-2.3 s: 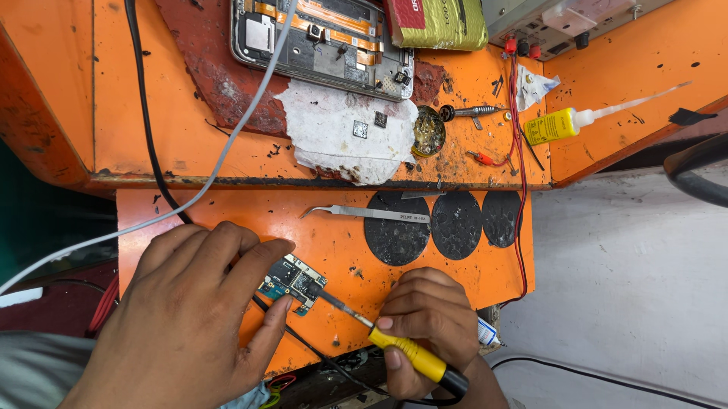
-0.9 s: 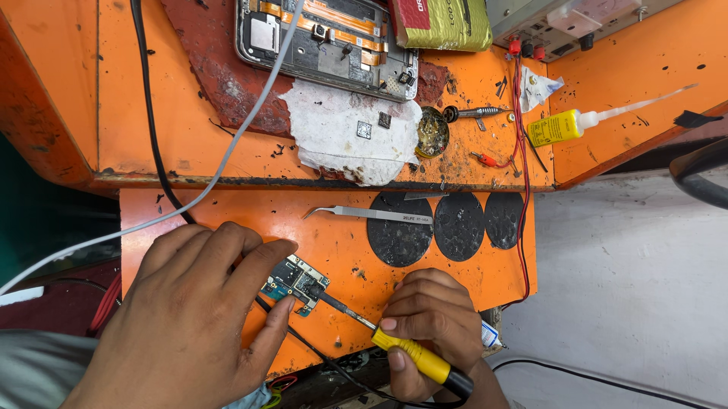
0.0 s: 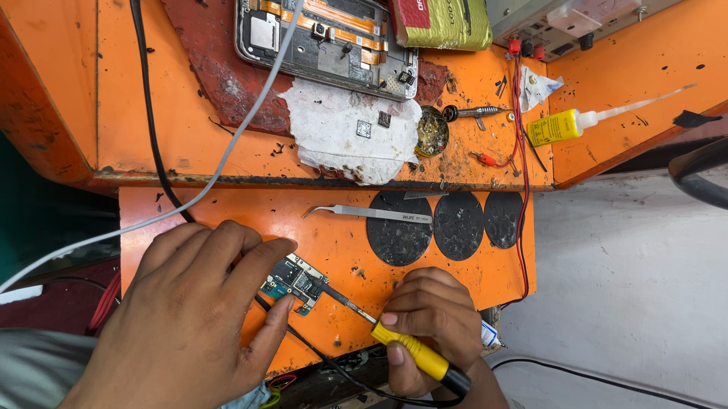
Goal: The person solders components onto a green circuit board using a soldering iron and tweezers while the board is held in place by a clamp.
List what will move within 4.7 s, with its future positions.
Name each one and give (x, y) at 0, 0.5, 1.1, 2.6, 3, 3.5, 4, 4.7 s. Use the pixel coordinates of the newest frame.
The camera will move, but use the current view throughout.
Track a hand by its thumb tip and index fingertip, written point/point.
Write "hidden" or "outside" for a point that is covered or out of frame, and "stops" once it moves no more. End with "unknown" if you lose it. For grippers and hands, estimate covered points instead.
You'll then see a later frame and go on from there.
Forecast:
right hand: (391, 332)/(392, 318) (385, 336)/(386, 321) (382, 345)/(381, 329) (389, 333)/(389, 318) (391, 335)/(390, 319) (389, 333)/(390, 319) (390, 339)/(391, 322) (392, 339)/(392, 321)

